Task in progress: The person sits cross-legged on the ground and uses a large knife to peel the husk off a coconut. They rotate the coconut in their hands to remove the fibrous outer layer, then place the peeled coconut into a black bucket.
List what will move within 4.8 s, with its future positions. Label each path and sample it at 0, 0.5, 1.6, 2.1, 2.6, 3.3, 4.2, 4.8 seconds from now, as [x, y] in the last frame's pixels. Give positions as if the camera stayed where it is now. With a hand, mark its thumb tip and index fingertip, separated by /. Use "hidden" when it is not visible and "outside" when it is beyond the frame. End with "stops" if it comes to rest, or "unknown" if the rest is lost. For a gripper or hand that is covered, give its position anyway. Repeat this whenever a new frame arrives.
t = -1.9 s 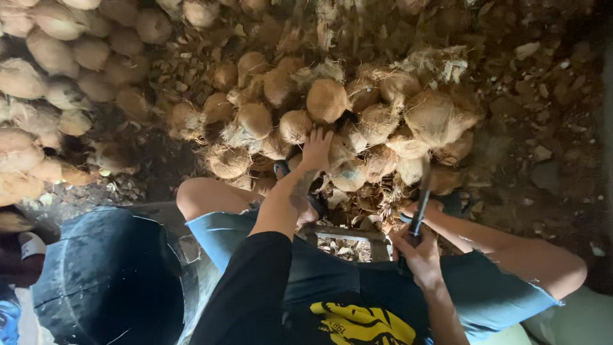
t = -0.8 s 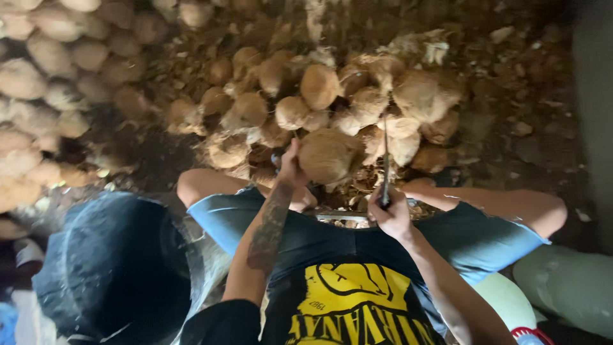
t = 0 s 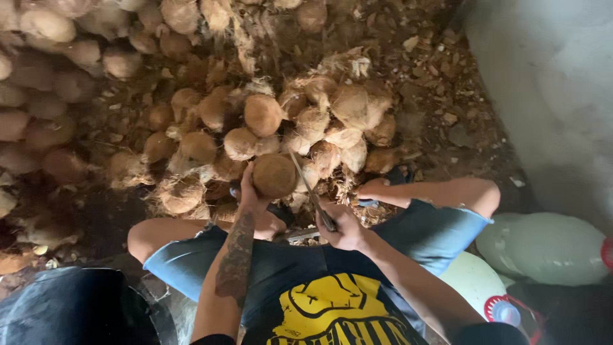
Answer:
brown coconut: [274, 176] [269, 174] [267, 171] [265, 168] [262, 168] [259, 169] [253, 172] [253, 175]
large curved knife: [310, 192] [317, 189] [320, 183] [307, 190] [303, 189] [299, 183] [292, 118] [287, 138]
left hand: [251, 163]/[268, 166] [229, 165]/[264, 159] [241, 161]/[262, 158] [238, 160]/[259, 157] [233, 163]/[254, 157] [230, 166]/[252, 160] [224, 173]/[243, 166] [226, 177]/[240, 170]
right hand: [320, 226]/[318, 226] [321, 217]/[320, 221] [321, 218]/[322, 221] [321, 220]/[318, 220] [320, 224]/[319, 225] [310, 216]/[317, 225] [293, 141]/[301, 131] [288, 166]/[299, 156]

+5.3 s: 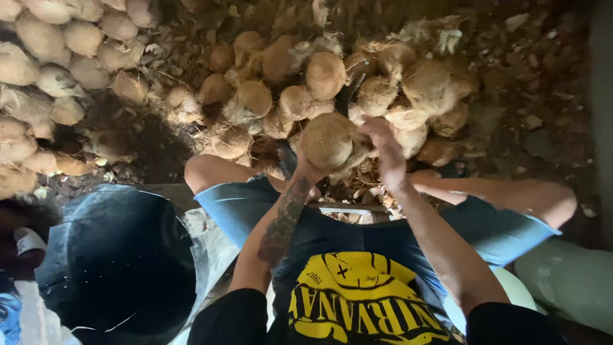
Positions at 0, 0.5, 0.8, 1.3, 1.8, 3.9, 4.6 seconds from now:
brown coconut: [329, 142] [343, 165] [346, 162] [347, 162] [340, 145] [326, 154] [324, 151]
tuft of coconut husk fibers: hidden hidden hidden [384, 154] hidden [435, 35] [413, 29]
left hand: [305, 133]/[335, 127] [329, 140]/[355, 148] [342, 140]/[353, 145] [335, 136]/[359, 142] [322, 126]/[345, 128] [312, 147]/[321, 137] [304, 139]/[319, 138]
right hand: [388, 143]/[359, 135] [383, 160]/[365, 185] [405, 149]/[379, 176] [463, 114]/[416, 142] [333, 129]/[350, 136] [442, 36]/[446, 34] [343, 155]/[355, 142]

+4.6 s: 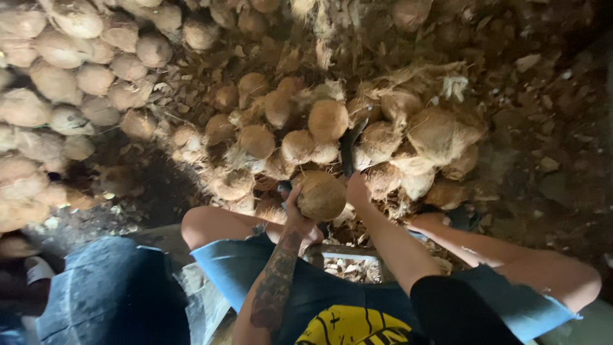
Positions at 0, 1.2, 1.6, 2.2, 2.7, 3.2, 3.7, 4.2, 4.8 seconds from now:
brown coconut: [321, 196] [320, 191] [318, 188] [315, 188] [311, 185] [316, 187] [303, 203] [312, 196] [317, 206]
large curved knife: [348, 151] [378, 243] [350, 234] [346, 229] [344, 222] [346, 233] [372, 230] [355, 247] [365, 251]
left hand: [300, 184]/[316, 181] [296, 178]/[319, 175] [295, 173]/[313, 168] [291, 177]/[309, 173] [291, 175]/[305, 171] [300, 172]/[315, 170] [281, 190]/[298, 186] [289, 178]/[307, 174] [293, 187]/[312, 182]
right hand: [343, 191]/[356, 176] [361, 259]/[363, 279] [363, 262]/[365, 267] [360, 260]/[361, 264] [358, 261]/[360, 267] [357, 257]/[359, 271] [365, 263]/[366, 281] [356, 271]/[356, 274] [361, 270]/[362, 279]

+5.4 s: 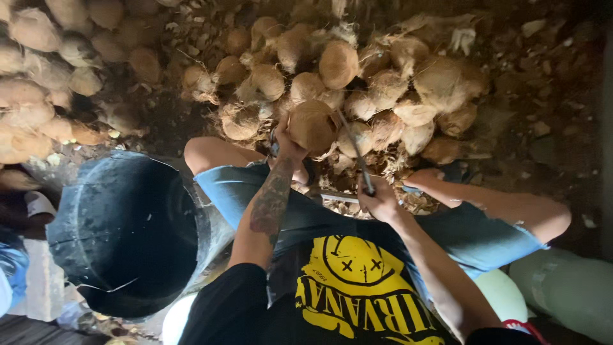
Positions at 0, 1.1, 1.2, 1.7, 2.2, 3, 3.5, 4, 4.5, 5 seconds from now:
large curved knife: [358, 153] [357, 158] [368, 145] [360, 159] [367, 160] [389, 188] [355, 192] [372, 145] [371, 136] [366, 145]
left hand: [293, 110]/[308, 110] [290, 112]/[310, 110] [288, 110]/[308, 108] [298, 114]/[312, 114] [291, 118]/[308, 114] [297, 114]/[314, 114] [303, 115]/[315, 118] [304, 115]/[323, 117] [297, 108]/[316, 111] [296, 113]/[316, 113]
right hand: [355, 195]/[358, 200] [350, 194]/[351, 206] [353, 195]/[352, 202] [355, 193]/[358, 200] [354, 187]/[357, 190] [345, 197]/[347, 191] [338, 204]/[342, 208] [356, 183]/[356, 188] [357, 187]/[359, 180] [357, 189]/[360, 202]

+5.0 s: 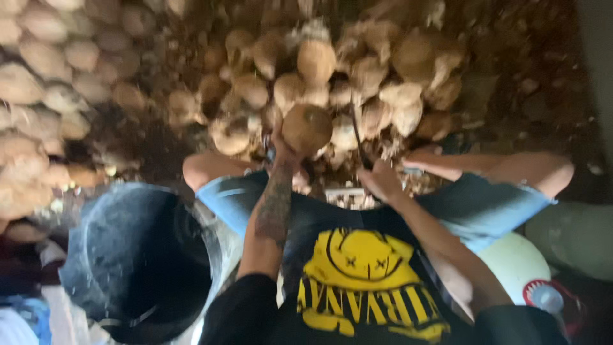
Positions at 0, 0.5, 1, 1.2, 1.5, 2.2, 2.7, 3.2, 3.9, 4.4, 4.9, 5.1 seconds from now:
large curved knife: [357, 136] [354, 157] [356, 131] [357, 116] [337, 151] [347, 152] [344, 150] [398, 162] [365, 174] [399, 169] [393, 161] [341, 149]
right hand: [356, 181]/[361, 193] [354, 189]/[353, 195] [348, 183]/[354, 190] [354, 172]/[358, 180] [345, 184]/[350, 190] [352, 188]/[352, 190] [350, 188]/[354, 191] [360, 194]/[361, 196] [352, 191]/[353, 198] [353, 178]/[358, 180] [375, 172]/[368, 165] [346, 190]/[348, 188]

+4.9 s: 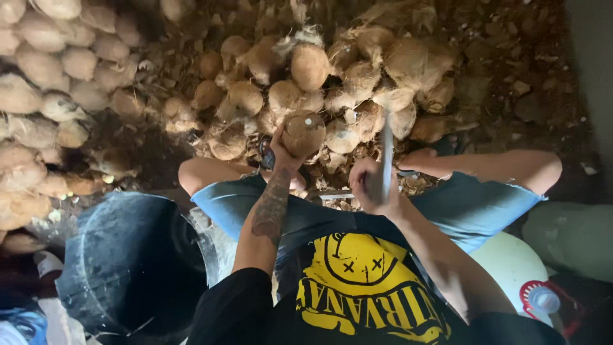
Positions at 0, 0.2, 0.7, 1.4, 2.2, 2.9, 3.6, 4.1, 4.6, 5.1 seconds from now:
brown coconut: [304, 134] [300, 132] [303, 129] [301, 130] [302, 130] [303, 128] [306, 138] [305, 134] [303, 126] [292, 121]
large curved knife: [385, 163] [335, 152] [345, 142] [371, 168] [347, 156] [333, 152] [339, 159] [361, 174] [316, 160] [351, 126]
left hand: [279, 124]/[296, 118] [280, 123]/[297, 118] [289, 124]/[302, 121] [288, 119]/[300, 118] [285, 123]/[300, 120] [283, 118]/[300, 117] [287, 125]/[303, 119] [288, 119]/[302, 122] [282, 115]/[296, 110] [259, 121]/[286, 111]
right hand: [368, 174]/[362, 167] [342, 194]/[344, 192] [338, 200]/[342, 209] [348, 191]/[348, 192] [347, 190]/[350, 199] [343, 196]/[343, 198] [346, 196]/[347, 198] [341, 186]/[352, 192] [334, 209]/[338, 208] [347, 178]/[349, 174]

